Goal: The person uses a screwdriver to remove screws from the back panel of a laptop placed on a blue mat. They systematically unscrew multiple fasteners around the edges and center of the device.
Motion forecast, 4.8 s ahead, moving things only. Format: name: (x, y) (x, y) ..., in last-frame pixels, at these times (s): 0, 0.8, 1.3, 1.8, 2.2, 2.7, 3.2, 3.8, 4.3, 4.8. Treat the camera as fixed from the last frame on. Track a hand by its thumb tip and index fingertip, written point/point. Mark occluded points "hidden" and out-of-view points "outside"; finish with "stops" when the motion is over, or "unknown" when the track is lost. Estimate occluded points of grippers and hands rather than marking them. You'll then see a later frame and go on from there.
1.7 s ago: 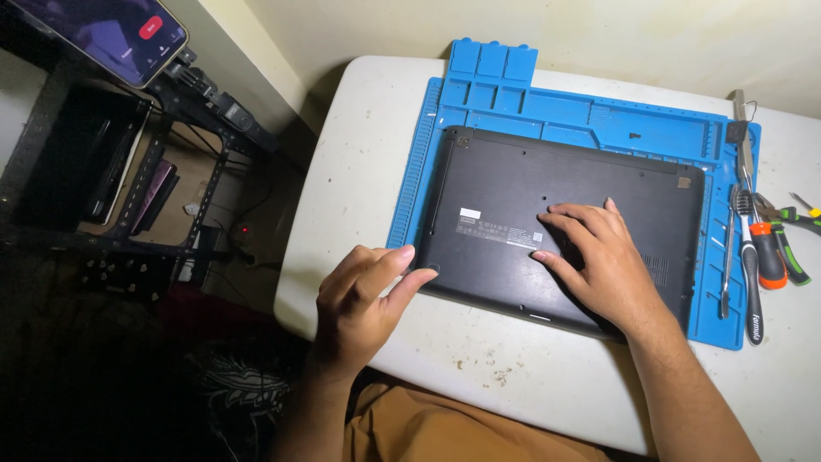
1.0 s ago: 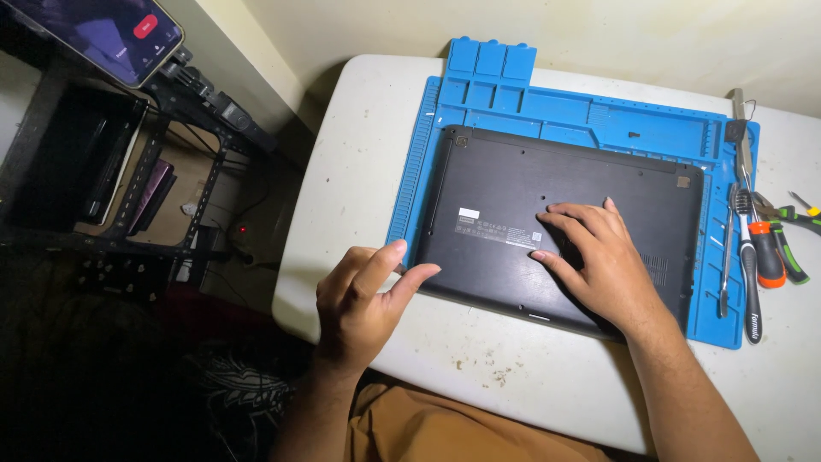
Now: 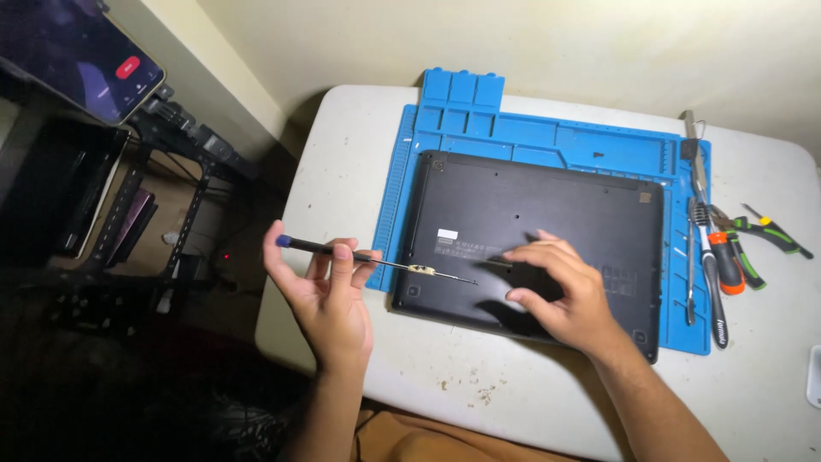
precision screwdriver with black handle and blue cap: (375, 261) (443, 252) (455, 255) (478, 287) (460, 328) (471, 321) (482, 314) (499, 307) stops
left hand: (340, 245)/(281, 226) (434, 249)/(373, 223) (447, 253)/(388, 218) (483, 295)/(471, 264) (507, 313)/(529, 314) (515, 315)/(552, 318) (530, 309)/(542, 308) (511, 310)/(550, 309) (532, 319)/(560, 307) (555, 336)/(564, 304)
right hand: (501, 294)/(507, 261) (518, 266)/(520, 265) (520, 267)/(536, 239) (527, 260)/(531, 248) (528, 259)/(531, 247) (525, 259)/(528, 247) (537, 254)/(539, 240) (584, 232)/(592, 216) (577, 235)/(585, 216) (577, 234)/(585, 216)

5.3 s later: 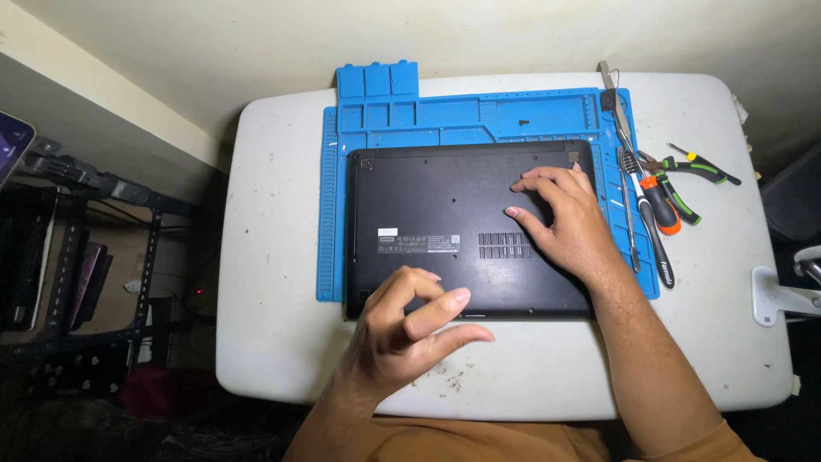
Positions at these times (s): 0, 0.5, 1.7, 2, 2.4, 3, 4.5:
precision screwdriver with black handle and blue cap: (417, 307) (439, 308) (439, 314) (433, 301) (432, 318) (423, 316) (405, 290)
left hand: (489, 334)/(456, 300) (450, 300)/(475, 304) (458, 305)/(481, 313) (492, 330)/(469, 302) (474, 302)/(480, 310) (481, 305)/(467, 306) (418, 294)/(344, 270)

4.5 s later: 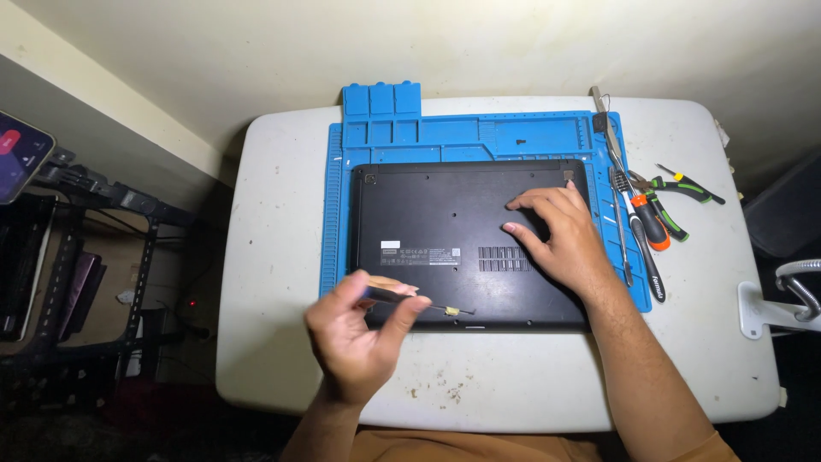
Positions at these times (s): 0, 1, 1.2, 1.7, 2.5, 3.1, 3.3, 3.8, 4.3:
precision screwdriver with black handle and blue cap: (410, 300) (407, 240) (415, 244) (423, 248) (419, 248) (512, 294) (517, 297) (530, 307) (543, 316)
left hand: (422, 305)/(354, 279) (381, 235)/(330, 223) (397, 239)/(347, 226) (408, 237)/(361, 223) (398, 236)/(353, 215) (521, 302)/(520, 280) (538, 313)/(552, 303) (502, 344)/(597, 335) (581, 322)/(605, 314)
right hand: (507, 226)/(511, 210) (489, 247)/(489, 240) (484, 249)/(485, 248) (468, 260)/(474, 257) (482, 250)/(489, 227) (529, 215)/(532, 200) (529, 214)/(534, 201) (531, 211)/(533, 199) (535, 207)/(537, 198)

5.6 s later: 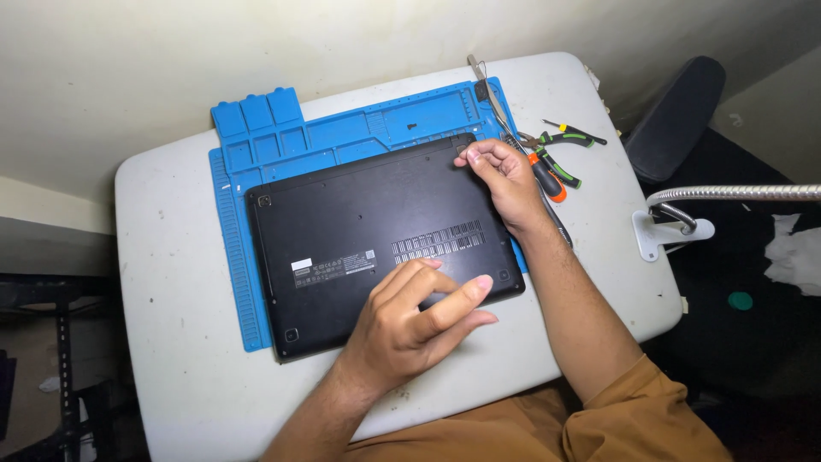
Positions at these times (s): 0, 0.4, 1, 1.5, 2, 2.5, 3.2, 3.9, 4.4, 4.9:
precision screwdriver with black handle and blue cap: (434, 302) (437, 302) (448, 311) hidden hidden hidden (417, 309) (426, 306) (432, 304) (370, 263)
left hand: (491, 314)/(482, 288) (458, 300)/(493, 287) (468, 306)/(506, 299) (442, 308)/(497, 298) (447, 311)/(506, 301) (462, 304)/(435, 292) (457, 304)/(469, 296) (439, 320)/(495, 306) (458, 306)/(485, 298) (460, 308)/(452, 291)

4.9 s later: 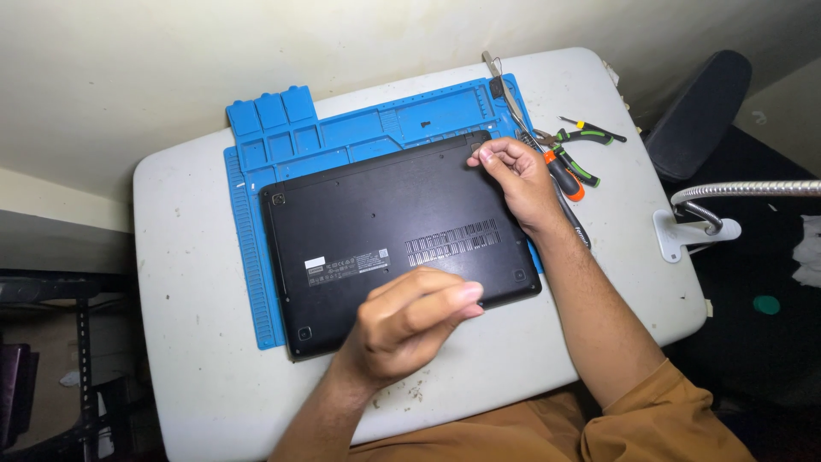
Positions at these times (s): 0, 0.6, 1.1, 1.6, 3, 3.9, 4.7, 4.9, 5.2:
precision screwdriver with black handle and blue cap: (385, 261) (335, 228) (338, 227) (358, 231) hidden hidden (341, 265) hidden hidden
left hand: (477, 308)/(471, 291) (286, 227)/(248, 222) (292, 227)/(249, 221) (323, 227)/(271, 217) (379, 256)/(397, 239) (385, 260)/(392, 240) (397, 258)/(386, 228) (378, 257)/(389, 223) (395, 258)/(375, 228)
right hand: (482, 153)/(476, 156) (419, 245)/(419, 209) (423, 225)/(427, 220) (409, 230)/(412, 228) (412, 229)/(404, 220) (418, 245)/(406, 199) stops

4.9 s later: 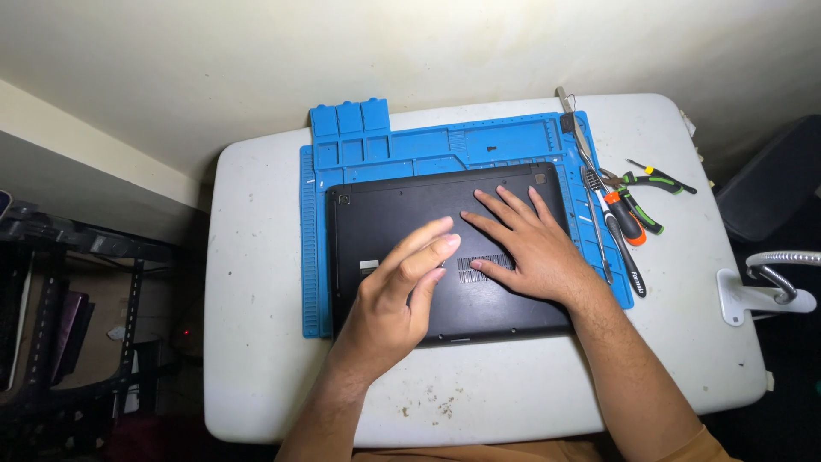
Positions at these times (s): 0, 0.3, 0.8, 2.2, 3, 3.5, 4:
precision screwdriver with black handle and blue cap: hidden hidden hidden (400, 271) (403, 268) (373, 241) (380, 242)
left hand: (443, 269)/(464, 239) (453, 272)/(446, 241) (458, 276)/(465, 251) (463, 291)/(450, 252) (429, 269)/(398, 242) (346, 231)/(294, 216) (350, 231)/(303, 218)
right hand: (470, 267)/(465, 218) (470, 267)/(465, 218) (470, 267)/(465, 218) (470, 267)/(466, 219) (470, 267)/(465, 217) (459, 275)/(461, 255) (464, 261)/(463, 259)

